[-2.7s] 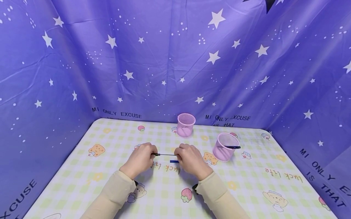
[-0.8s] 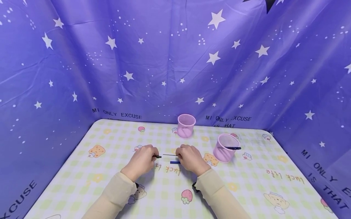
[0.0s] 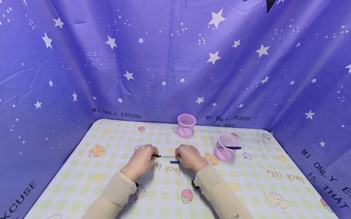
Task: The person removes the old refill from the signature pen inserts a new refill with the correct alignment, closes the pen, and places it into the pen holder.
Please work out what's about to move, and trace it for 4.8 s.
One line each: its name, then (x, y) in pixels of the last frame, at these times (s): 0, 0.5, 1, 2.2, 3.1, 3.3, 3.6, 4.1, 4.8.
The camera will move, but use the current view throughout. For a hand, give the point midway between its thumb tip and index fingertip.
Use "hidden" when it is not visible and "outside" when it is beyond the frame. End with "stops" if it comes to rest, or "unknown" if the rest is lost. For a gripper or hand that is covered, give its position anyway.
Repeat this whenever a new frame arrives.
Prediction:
right hand: (183, 158) (183, 159) (184, 159) (187, 156) (191, 140) (192, 136) (192, 130) (195, 123) (192, 122)

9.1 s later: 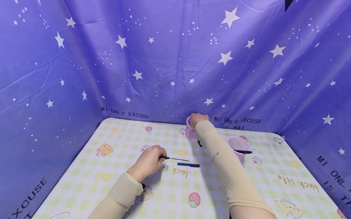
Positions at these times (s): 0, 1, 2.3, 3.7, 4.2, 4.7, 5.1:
right hand: (197, 125) (199, 127) (198, 124) (200, 121) (201, 120) stops

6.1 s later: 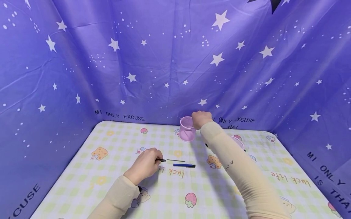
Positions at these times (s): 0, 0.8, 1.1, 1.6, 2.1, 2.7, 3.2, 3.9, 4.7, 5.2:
thin pen refill: (192, 127) (195, 125) (196, 122) (196, 123) (196, 124) (195, 126) (195, 127) (193, 130) (192, 135) (191, 138)
right hand: (200, 122) (204, 124) (204, 124) (206, 125) (204, 127) (202, 129) (201, 131) (199, 133) (198, 138) (198, 142)

